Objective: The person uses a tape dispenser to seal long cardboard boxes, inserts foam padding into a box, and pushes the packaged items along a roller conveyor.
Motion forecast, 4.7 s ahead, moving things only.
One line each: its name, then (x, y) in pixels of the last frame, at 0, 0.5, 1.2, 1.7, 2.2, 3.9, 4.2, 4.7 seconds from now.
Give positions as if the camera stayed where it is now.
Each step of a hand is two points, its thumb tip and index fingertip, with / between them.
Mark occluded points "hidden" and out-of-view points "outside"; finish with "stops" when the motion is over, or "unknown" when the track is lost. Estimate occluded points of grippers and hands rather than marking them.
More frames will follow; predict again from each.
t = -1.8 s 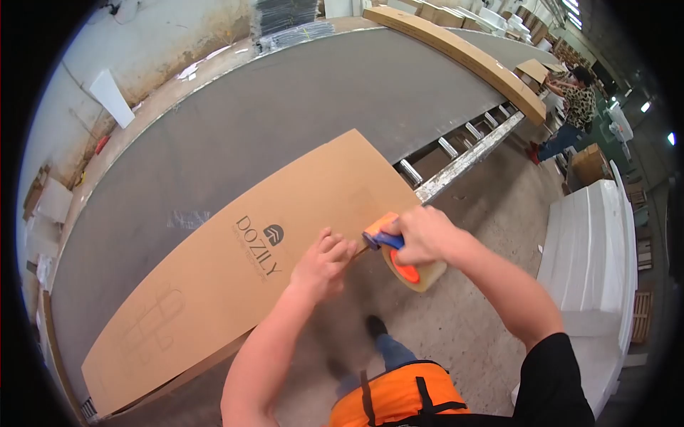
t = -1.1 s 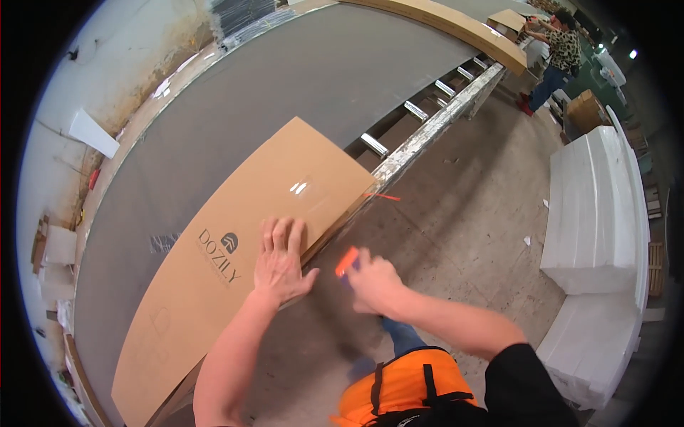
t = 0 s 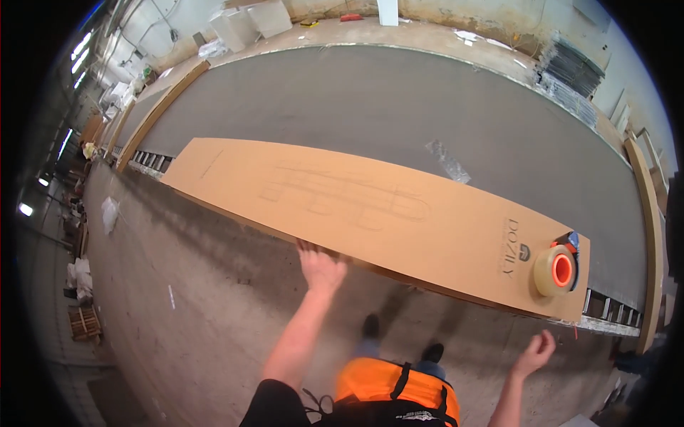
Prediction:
long DOZILY cardboard box: (369, 213) (396, 219) (459, 230) (457, 236) (449, 241) (426, 243) (421, 233) (401, 219)
left hand: (347, 250)/(318, 226) (331, 245)/(317, 227) (375, 281)/(411, 242) (449, 179)/(436, 164) (442, 184)/(432, 168) (431, 198)/(428, 173) (382, 280)/(387, 273) (385, 279)/(390, 275)
right hand: (538, 337)/(547, 331) (447, 291)/(452, 267) (444, 289)/(453, 280) (448, 292)/(441, 290) (435, 295)/(431, 292) (410, 292)/(406, 292) (408, 294)/(407, 290) (485, 305)/(489, 314)

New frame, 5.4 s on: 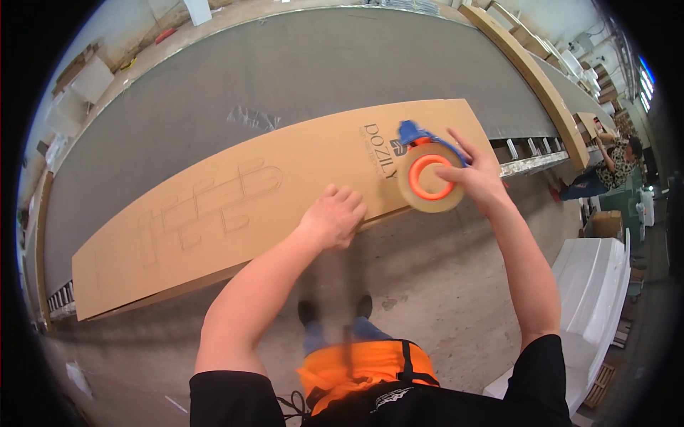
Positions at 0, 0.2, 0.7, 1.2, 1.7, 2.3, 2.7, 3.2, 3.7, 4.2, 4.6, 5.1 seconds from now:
blue and orange tape dispenser: (431, 173) (401, 203) (414, 232) (431, 219) (412, 258) (400, 282) (467, 209) (406, 230) (384, 225) (429, 274) (287, 165) (218, 186)
long DOZILY cardboard box: (262, 203) (269, 205) (280, 202) (271, 199) (283, 201) (281, 196) (275, 185) (277, 192) (279, 187) (268, 184) (200, 217) (167, 235)
left hand: (349, 231)/(352, 213) (349, 228)/(354, 212) (345, 234)/(350, 213) (340, 233)/(343, 214) (342, 232)/(348, 218) (340, 233)/(343, 213) (334, 232)/(336, 214) (335, 228)/(337, 212) (342, 229)/(348, 207) (362, 217)/(358, 163) (218, 353)/(189, 358) (132, 313)/(122, 318)
right hand: (441, 172)/(442, 136) (404, 199)/(392, 167) (409, 222)/(397, 209) (436, 226)/(425, 189) (417, 274)/(408, 245) (403, 288)/(407, 250) (454, 224)/(478, 184) (398, 225)/(398, 211) (385, 260)/(389, 246) (425, 289)/(426, 258) (327, 156)/(325, 133) (332, 227)/(348, 211)

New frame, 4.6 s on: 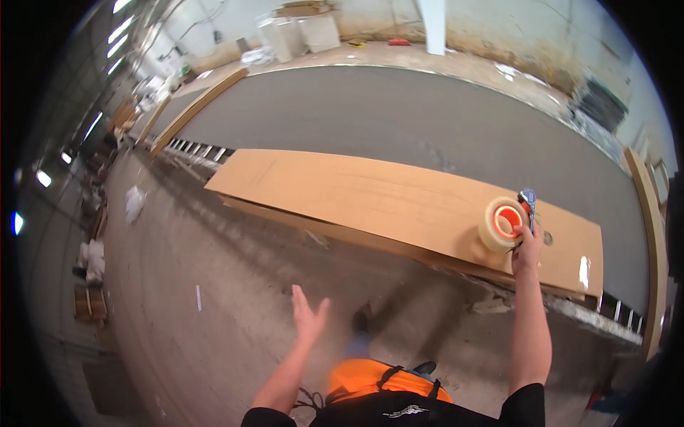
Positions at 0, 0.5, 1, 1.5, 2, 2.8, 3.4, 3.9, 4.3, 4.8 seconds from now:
blue and orange tape dispenser: (508, 221) (462, 201) stops
long DOZILY cardboard box: (411, 208) (363, 198) (359, 198) (391, 199) (370, 198) (382, 197) (394, 191) (383, 192) (376, 189) (378, 193)
left hand: (331, 301)/(301, 285) (279, 219)/(263, 214) (287, 211)/(280, 200) (284, 194)/(285, 193) (285, 203)/(284, 201) (303, 198)/(316, 187) (388, 155)/(391, 143) (388, 145)/(382, 146) (380, 146)/(373, 147) (314, 215)/(336, 202)
right hand: (519, 233)/(523, 217) (481, 284)/(496, 281) (469, 282)/(481, 286) (378, 239)/(391, 233) (360, 241)/(364, 242) (319, 237)/(329, 234) (340, 208)/(347, 210) (332, 215)/(337, 217) (319, 221)/(330, 216) (358, 224)/(358, 224)

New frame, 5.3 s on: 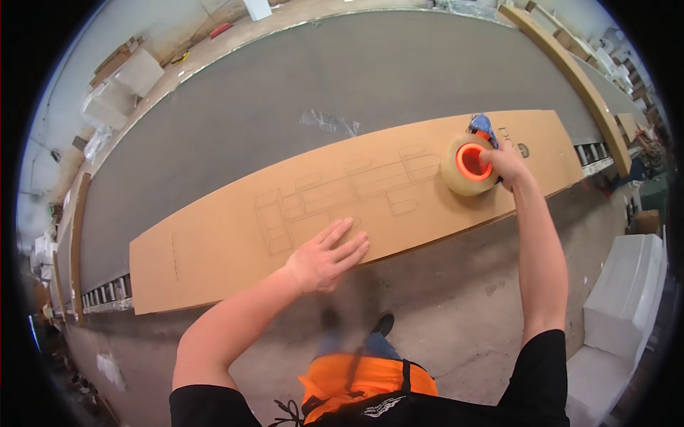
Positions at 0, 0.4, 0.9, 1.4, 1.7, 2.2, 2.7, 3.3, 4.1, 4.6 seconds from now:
blue and orange tape dispenser: (472, 160) (404, 220) (377, 261) (390, 316) (395, 333) (402, 353) (430, 202) (397, 192) stops
long DOZILY cardboard box: (347, 203) (324, 210) (340, 201) (322, 212) (325, 213) (334, 201) (316, 208) (308, 208) (302, 217) (305, 211)
left hand: (341, 272)/(365, 249) (336, 270)/(366, 247) (329, 273)/(353, 247) (323, 272)/(347, 249) (323, 271)/(348, 249) (326, 271)/(346, 245) (319, 274)/(338, 248) (305, 279)/(327, 252) (297, 285)/(317, 257) (318, 275)/(333, 228)
right hand: (479, 160)/(479, 141) (420, 222)/(418, 179) (373, 245)/(381, 233) (390, 326)/(400, 306) (371, 292)/(381, 280) (397, 350)/(407, 341) (438, 218)/(472, 183) (370, 265)/(385, 250) (358, 282)/(369, 283) (342, 286)/(354, 286)

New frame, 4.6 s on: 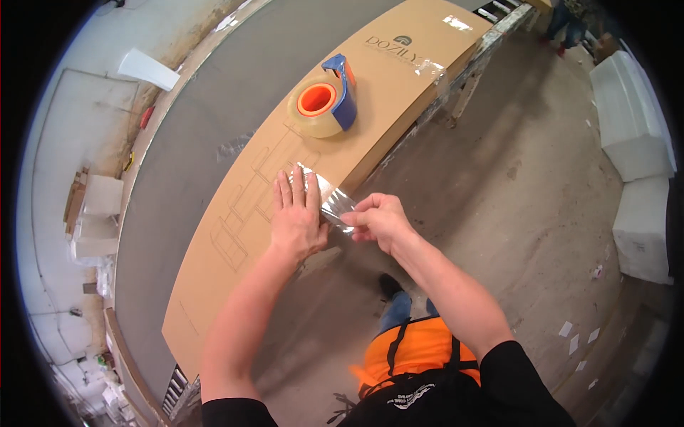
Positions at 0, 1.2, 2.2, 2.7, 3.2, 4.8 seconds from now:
blue and orange tape dispenser: (323, 101) (323, 101) (323, 101) (323, 101) (323, 101) (280, 158)
long DOZILY cardboard box: (278, 176) (257, 193) (274, 191) (284, 192) (305, 170) (217, 266)
left hand: (322, 226)/(308, 175) (307, 237)/(296, 198) (401, 140)/(391, 80) (389, 138)/(392, 96) (405, 132)/(385, 92) (327, 373)/(315, 371)
right hand: (343, 216)/(355, 212) (316, 230)/(336, 227) (412, 115)/(411, 121) (401, 132)/(407, 137) (402, 136)/(418, 145) (300, 177)/(283, 161)

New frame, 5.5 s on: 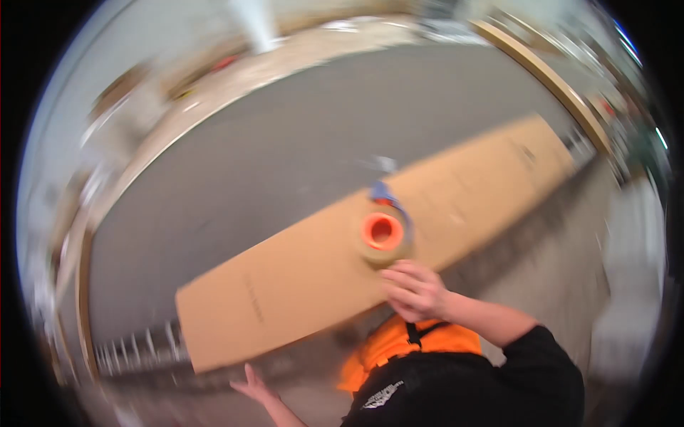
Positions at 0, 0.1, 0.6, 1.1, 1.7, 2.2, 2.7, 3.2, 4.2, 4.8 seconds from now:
blue and orange tape dispenser: (383, 228) (383, 228) (383, 228) (383, 228) (383, 228) (383, 228) (383, 228) (343, 241) (273, 292) (273, 292)
long DOZILY cardboard box: (401, 230) (417, 217) (420, 225) (399, 236) (386, 236) (378, 252) (368, 244) (405, 218) (371, 229) (349, 240)
left hand: (249, 365)/(232, 378) (236, 355)/(212, 363) (232, 336)/(213, 332) (247, 356)/(232, 348) (250, 351)/(250, 339) (238, 351)/(234, 341) (278, 340)/(279, 315) (277, 339)/(278, 315) (261, 339)/(263, 321) (262, 343)/(268, 323)
right hand: (397, 298)/(390, 287) (378, 324)/(370, 306) (293, 339)/(280, 319) (287, 348)/(274, 323) (228, 249)/(257, 243) (304, 346)/(305, 339) (291, 345)/(297, 344) (346, 245)/(353, 231) (415, 297)/(445, 285) (315, 321)/(354, 289)

